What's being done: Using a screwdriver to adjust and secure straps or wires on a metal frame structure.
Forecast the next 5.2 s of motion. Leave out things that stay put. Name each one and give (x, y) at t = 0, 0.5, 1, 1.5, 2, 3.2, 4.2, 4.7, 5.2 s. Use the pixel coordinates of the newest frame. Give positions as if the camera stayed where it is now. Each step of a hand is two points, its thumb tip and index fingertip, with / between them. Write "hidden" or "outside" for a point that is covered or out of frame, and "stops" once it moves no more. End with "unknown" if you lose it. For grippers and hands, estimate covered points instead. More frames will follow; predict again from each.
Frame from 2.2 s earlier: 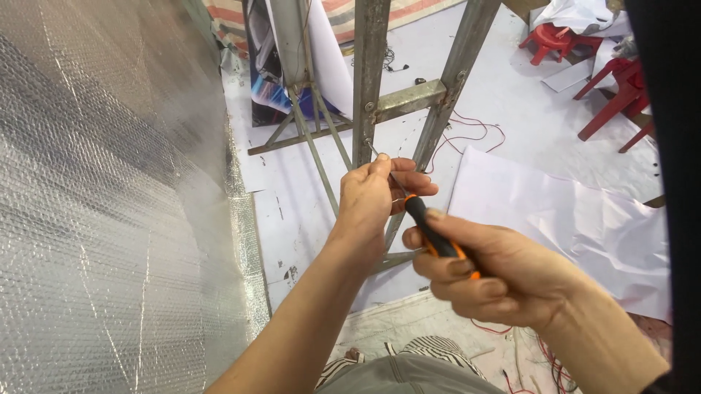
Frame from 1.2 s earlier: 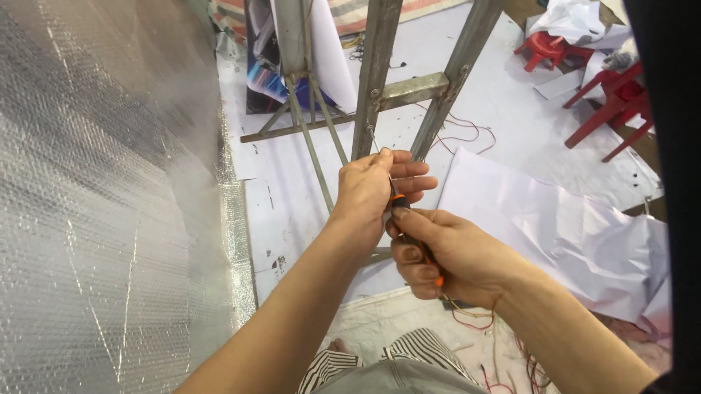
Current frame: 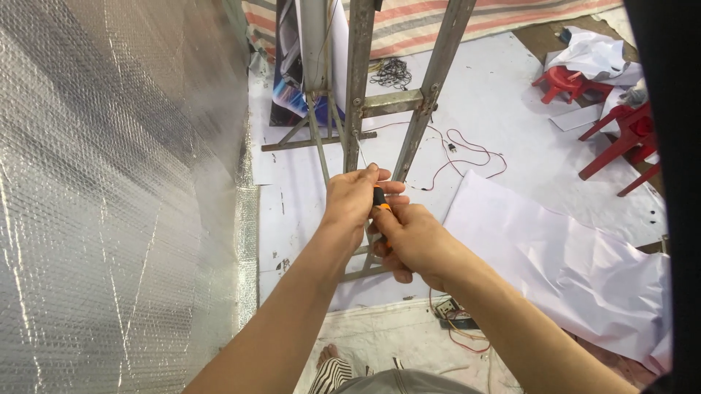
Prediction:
black and orange screwdriver: (379, 198) (384, 207) (387, 208) (384, 206) (382, 194) (389, 183) (393, 193) (392, 171) (381, 182)
left hand: (373, 167)/(391, 175) (389, 179)/(396, 182) (408, 187)/(398, 196) (394, 180)/(389, 192) (383, 173)/(397, 179) (397, 153)/(409, 162) (390, 174)/(389, 191) (389, 151)/(402, 160) (381, 156)/(398, 167)
right hand: (370, 210)/(371, 229) (380, 200)/(371, 229) (370, 221)/(381, 239) (368, 222)/(377, 240) (375, 215)/(372, 228) (393, 176)/(383, 192) (388, 216)/(401, 235) (392, 156)/(390, 180) (370, 183)/(370, 205)

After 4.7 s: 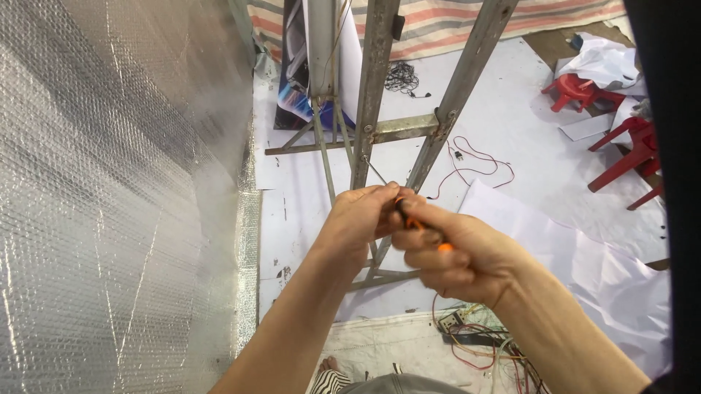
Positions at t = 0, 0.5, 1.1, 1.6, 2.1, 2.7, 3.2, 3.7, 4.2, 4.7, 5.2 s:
black and orange screwdriver: (403, 209) (390, 218) (396, 220) (399, 217) (397, 217) (390, 214) (388, 221) (398, 208) (386, 213) (395, 222) (396, 208)
left hand: (400, 184)/(413, 194) (390, 189)/(408, 200) (388, 187)/(413, 197) (388, 184)/(411, 193) (383, 184)/(408, 194) (380, 178)/(406, 185) (375, 181)/(403, 189) (376, 173)/(387, 172) (360, 163)/(379, 158) (398, 195)/(402, 194) (392, 186)/(401, 187)
right hand: (404, 196)/(401, 222) (379, 224)/(378, 245) (379, 226)/(385, 253) (392, 231)/(398, 255) (381, 227)/(389, 248) (371, 218)/(375, 248) (374, 223)/(380, 258) (425, 246)/(420, 244) (395, 211)/(374, 229) (384, 248)/(395, 263) (419, 247)/(417, 241)

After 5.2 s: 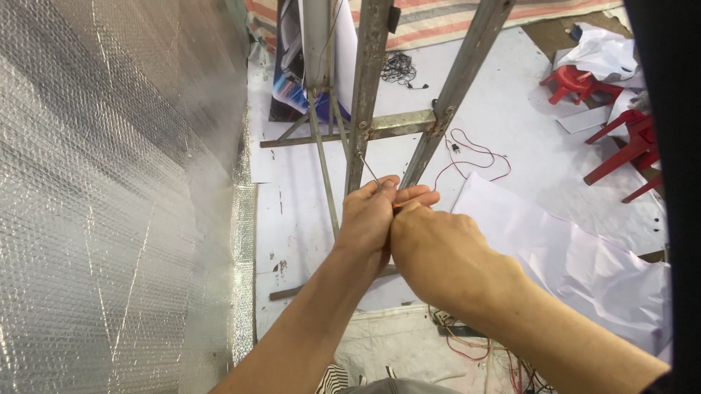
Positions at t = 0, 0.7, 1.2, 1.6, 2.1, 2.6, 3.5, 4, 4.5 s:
black and orange screwdriver: (394, 208) (395, 223) (387, 222) (401, 211) (398, 211) (384, 221) (387, 220) (379, 219) (392, 206)
left hand: (391, 186)/(400, 186) (389, 159)/(386, 165) (330, 137)/(355, 173) (350, 147)/(365, 173) (385, 190)/(409, 198) (370, 192)/(388, 198) (378, 190)/(386, 192) (361, 182)/(382, 189) (369, 170)/(390, 178)
right hand: (418, 247)/(416, 241) (406, 251)/(417, 264) (397, 219)/(392, 255) (402, 212)/(418, 236) (398, 214)/(409, 238) (532, 153)/(546, 192) (415, 264)/(392, 274) (383, 250)/(383, 280) (427, 223)/(430, 258)

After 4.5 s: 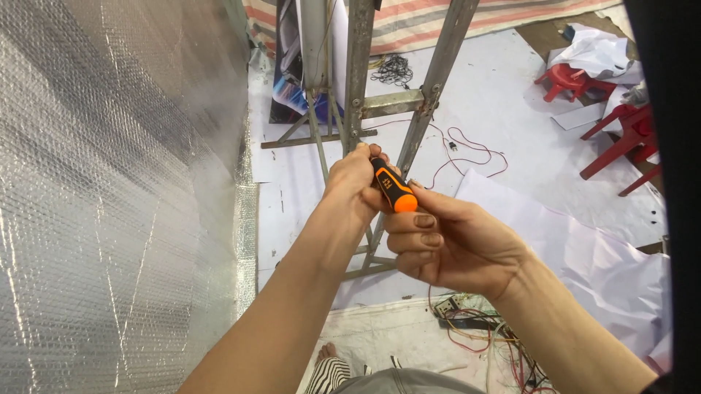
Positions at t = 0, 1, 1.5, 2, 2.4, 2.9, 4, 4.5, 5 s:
black and orange screwdriver: (381, 172) (379, 191) (382, 188) (387, 187) (389, 186) (387, 184) (395, 183) (387, 209) (393, 201)
left hand: (362, 146)/(381, 152) (354, 152)/(375, 160) (361, 154)/(383, 165) (366, 155)/(386, 168) (367, 154)/(387, 166) (370, 152)/(390, 166) (391, 156)/(402, 174) (380, 167)/(399, 186) (373, 156)/(386, 176)
right hand: (410, 177)/(413, 205) (395, 209)/(378, 226) (408, 210)/(389, 221) (422, 210)/(400, 210) (421, 210)/(403, 209) (399, 186)/(393, 212) (406, 183)/(400, 201) (401, 249)/(409, 237) (382, 241)/(412, 239)

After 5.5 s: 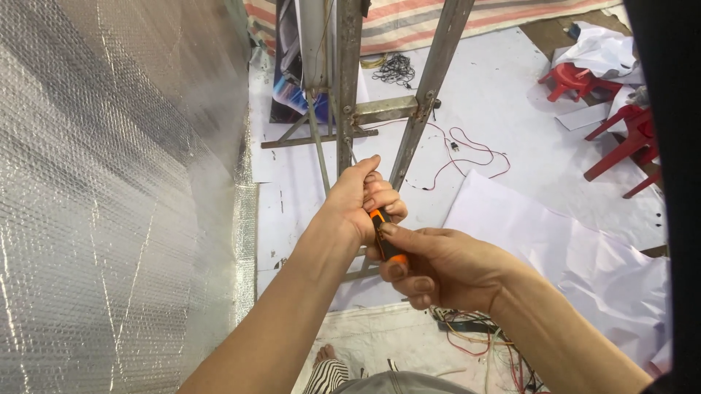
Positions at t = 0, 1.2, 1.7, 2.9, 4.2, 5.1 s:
left hand: (378, 159)/(364, 182) (389, 165)/(382, 173) (382, 161)/(374, 170) (383, 157)/(385, 166) (377, 160)/(370, 167) (379, 151)/(375, 162)
right hand: (382, 224)/(380, 260) (359, 247)/(379, 268) (357, 244)/(372, 263) (368, 218)/(372, 245) (355, 243)/(374, 272) (369, 234)/(350, 251)

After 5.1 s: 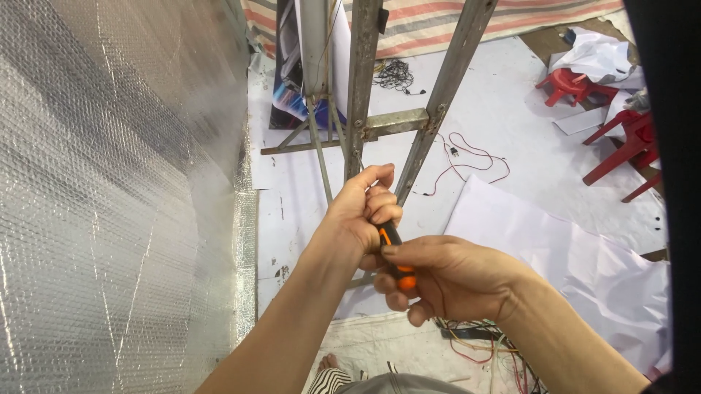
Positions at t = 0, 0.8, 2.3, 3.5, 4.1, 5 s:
black and orange screwdriver: (384, 224) (394, 227) (380, 221) (389, 228) (403, 213) (389, 229)
left hand: (390, 165)/(386, 176) (400, 177)/(398, 184) (384, 157)/(392, 171) (395, 182)/(389, 187) (403, 166)/(396, 169) (395, 178)/(386, 181)
right hand: (384, 252)/(363, 269) (384, 268)/(401, 282) (383, 233)/(372, 256) (388, 269)/(409, 283) (403, 233)/(396, 251) (378, 269)/(393, 282)

